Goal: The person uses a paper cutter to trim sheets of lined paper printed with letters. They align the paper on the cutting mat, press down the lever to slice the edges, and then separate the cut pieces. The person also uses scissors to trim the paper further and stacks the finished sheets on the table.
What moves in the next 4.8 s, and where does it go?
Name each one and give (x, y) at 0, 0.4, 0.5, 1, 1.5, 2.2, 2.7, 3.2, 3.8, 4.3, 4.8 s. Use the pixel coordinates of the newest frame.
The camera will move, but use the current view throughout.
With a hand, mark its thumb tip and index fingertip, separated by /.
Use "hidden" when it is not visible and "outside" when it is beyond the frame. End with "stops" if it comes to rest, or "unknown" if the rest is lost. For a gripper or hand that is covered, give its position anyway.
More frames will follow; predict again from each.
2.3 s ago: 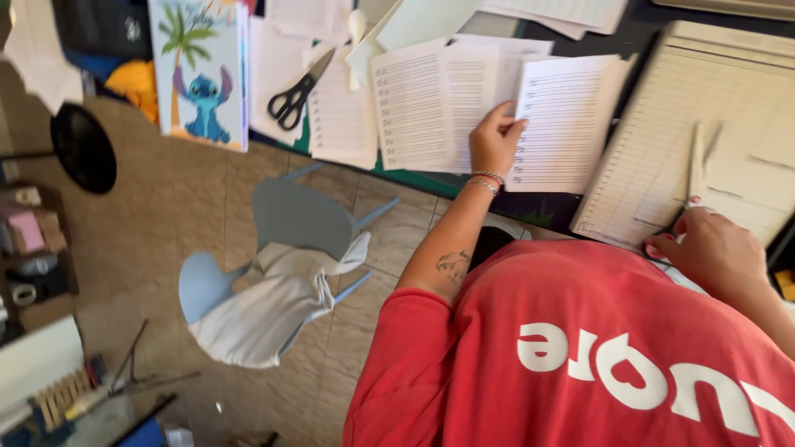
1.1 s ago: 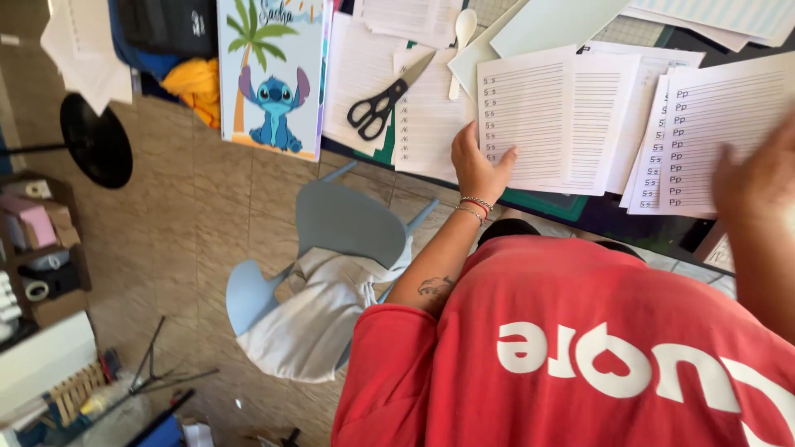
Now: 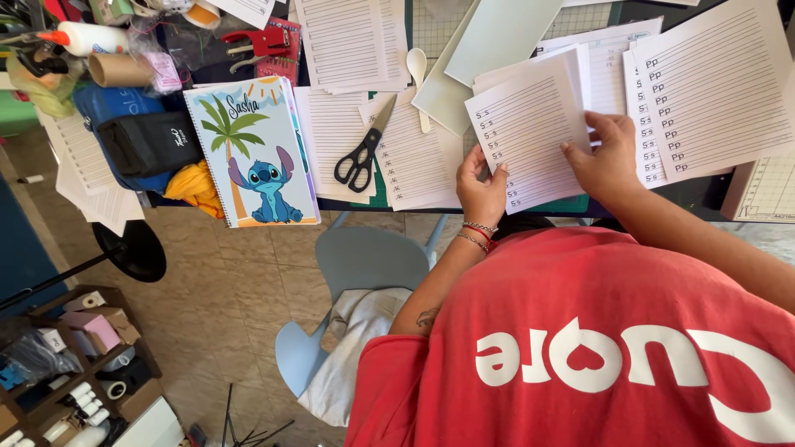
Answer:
stack of lined Ss sheets: (528, 137) (517, 150) (513, 154) (505, 157) (535, 135) hidden hidden outside (748, 146) outside (780, 146)
left hand: (505, 167)/(479, 148) (502, 170)/(477, 156) (499, 170)/(472, 158) (500, 180)/(486, 170) (522, 189)/(512, 168) (559, 138)/(520, 136) (501, 148)/(483, 149) (491, 150)/(477, 142) (600, 163)/(604, 142) (513, 135)/(502, 142) (482, 146)/(478, 139)
right hand: (566, 147)/(588, 117) (548, 170)/(569, 121) (545, 174)/(564, 125) (539, 176)/(552, 129) (568, 169)/(609, 101) unknown

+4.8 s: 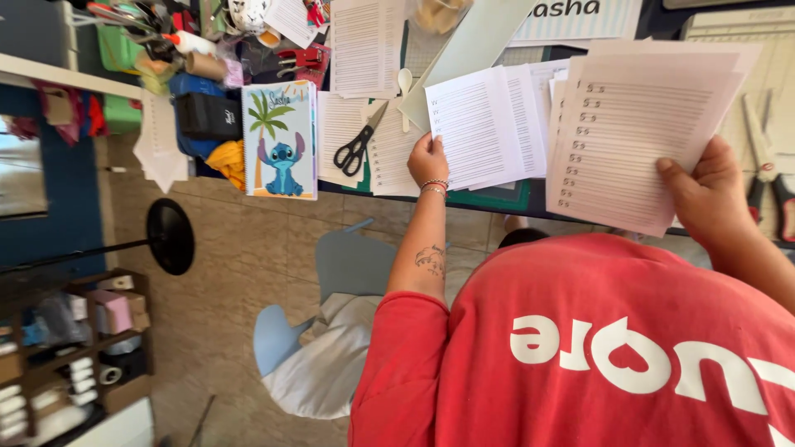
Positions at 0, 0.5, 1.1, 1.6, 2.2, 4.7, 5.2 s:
stack of lined Ss sheets: (640, 139) (628, 127) outside outside outside (755, 128) (726, 112)
left hand: (439, 136)/(438, 132) (517, 145)/(519, 137) (790, 78)/outside outside outside (709, 128)/(716, 102) (673, 120)/(671, 100)
right hand: (666, 161)/(673, 136) (663, 148)/(669, 123) outside outside outside unknown

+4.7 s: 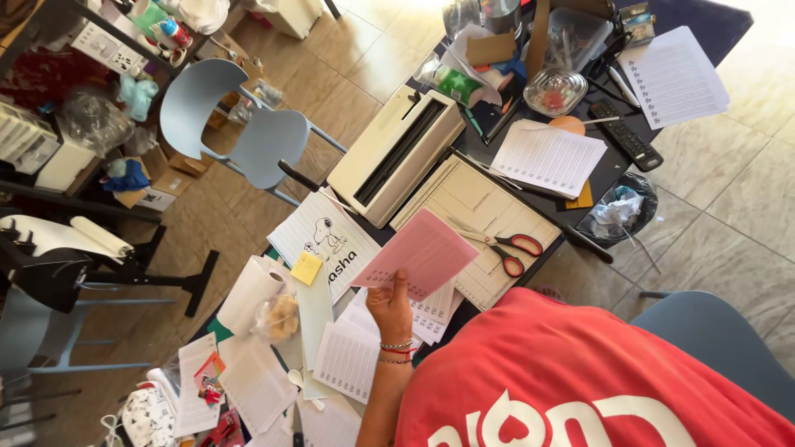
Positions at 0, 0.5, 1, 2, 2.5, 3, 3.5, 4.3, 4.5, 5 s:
stack of lined Ss sheets: (420, 255) (419, 252) (411, 250) (424, 174) (435, 197) (437, 197) (439, 196) (397, 195) (388, 223) (364, 305)
left hand: (405, 272)/(395, 262) (405, 275)/(396, 269) (409, 274)/(406, 273) (400, 211)/(386, 211) (425, 228)/(418, 221) (429, 225)/(424, 219) (430, 225)/(426, 220) (399, 223)/(390, 212) (393, 256)/(390, 239) (369, 322)/(366, 297)

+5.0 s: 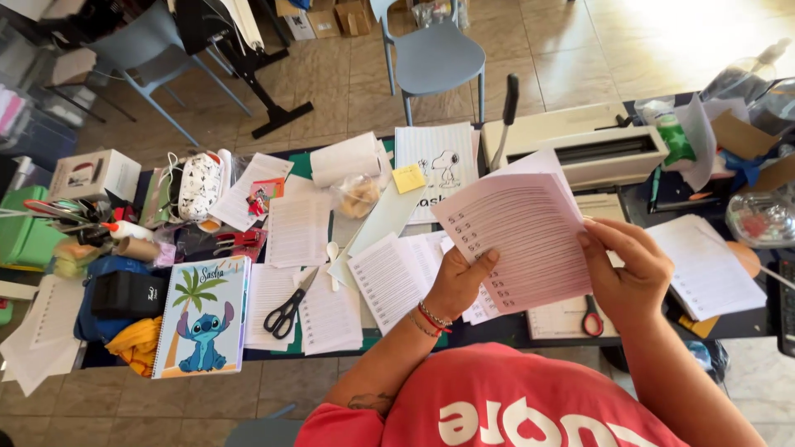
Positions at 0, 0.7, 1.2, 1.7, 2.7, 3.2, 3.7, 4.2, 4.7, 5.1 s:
stack of lined Ss sheets: (522, 236) (508, 219) (450, 218) (483, 232) (515, 214) stops
stack of lined Uu sheets: (389, 281) (389, 281) (389, 281) (389, 281) (389, 281) (391, 272) (389, 279) (468, 245) (564, 247) (548, 249)
lined Rr sheet: hidden hidden hidden (643, 219) (596, 245) stops
left hand: (497, 253)/(506, 231) (497, 242)/(499, 219) (444, 253)/(438, 246) (468, 259)/(456, 250) (426, 270)/(398, 257) (393, 293)/(370, 294) (388, 300)/(375, 297) (461, 268)/(455, 255) (549, 257)/(549, 249) (549, 261)/(537, 265)
right hand: (587, 236)/(590, 227) (597, 208)/(600, 204) unknown

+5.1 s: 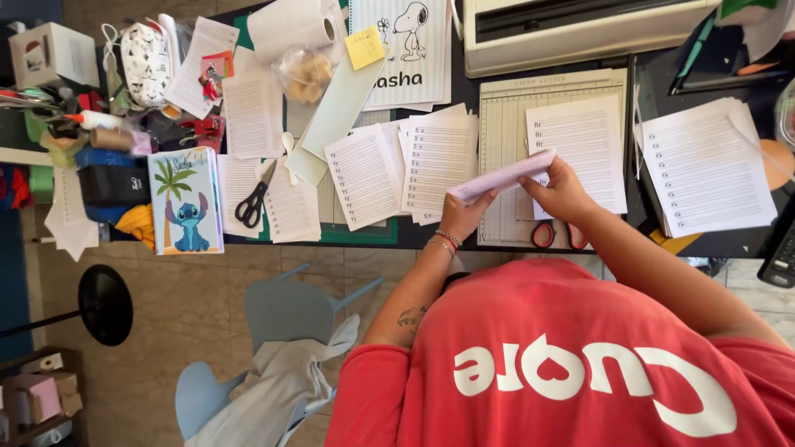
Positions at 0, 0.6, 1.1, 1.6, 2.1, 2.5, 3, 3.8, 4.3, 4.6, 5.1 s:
stack of lined Uu sheets: (502, 176) (469, 179) (472, 159) (453, 166) (445, 152) (455, 145) (522, 150) (514, 180) (515, 173) (517, 188) (501, 140)
lined Rr sheet: (581, 147) (573, 160) (577, 163) (552, 187) (602, 159) (516, 150) (526, 148) (517, 177) (517, 168) (519, 183) (504, 135)
left hand: (501, 190)/(491, 191) (467, 198)/(461, 192) (460, 185)/(461, 172) (439, 185)/(443, 177) (431, 173)/(436, 164) (467, 165)/(477, 156) (480, 159)/(484, 147) (488, 186)/(490, 176) (493, 190)/(491, 179) (498, 194)/(495, 183) (478, 167)/(479, 154)
right hand: (520, 184)/(524, 170) (593, 206)/(642, 170) (605, 194)/(642, 172) (548, 205)/(594, 154) (652, 158)/(654, 154) (545, 162)/(557, 152) (534, 161)/(543, 151) (522, 185)/(533, 178) (531, 186)/(541, 172) (531, 191)/(537, 179) (545, 200)/(549, 178)

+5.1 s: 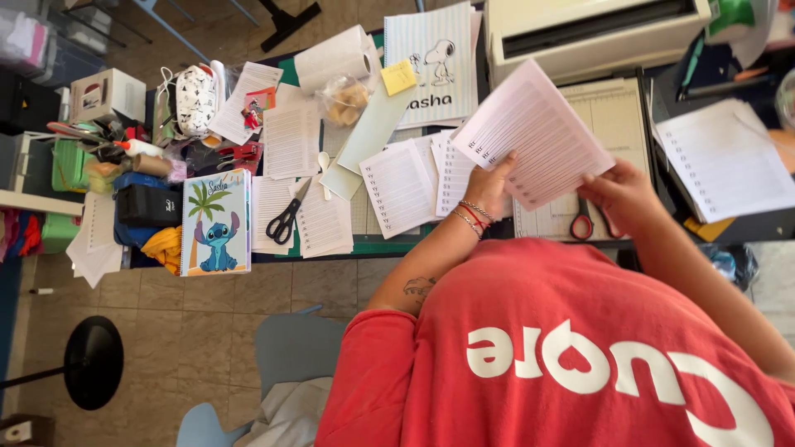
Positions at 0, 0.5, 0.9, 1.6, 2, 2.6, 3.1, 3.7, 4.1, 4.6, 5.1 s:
stack of lined Uu sheets: (534, 134) (599, 112) (589, 105) (589, 98) (600, 100) (529, 117) (515, 129) (507, 148) (513, 167) (545, 138) (633, 115)
lined Rr sheet: (534, 134) (599, 112) (589, 105) (589, 98) (600, 100) (529, 117) (515, 129) (583, 139) (643, 152) (611, 125) hidden
left hand: (517, 154)/(515, 148) (533, 128)/(531, 118) (538, 122)/(536, 112) (542, 116)/(542, 108) (519, 107)/(520, 94) (473, 119)/(471, 113) (486, 148)/(485, 154) (474, 154)/(482, 143) (480, 162)/(498, 153) (504, 138)/(490, 93) (574, 100)/(569, 84)
right hand: (582, 181)/(583, 163) (637, 134)/(637, 126) (628, 110)/(632, 100) (622, 108)/(623, 104) (634, 134)/(636, 124) (549, 164)/(558, 165) (536, 180)/(558, 168) (621, 202)/(622, 199) (671, 226)/(679, 230) (603, 200)/(606, 197) (653, 175)/(662, 171)

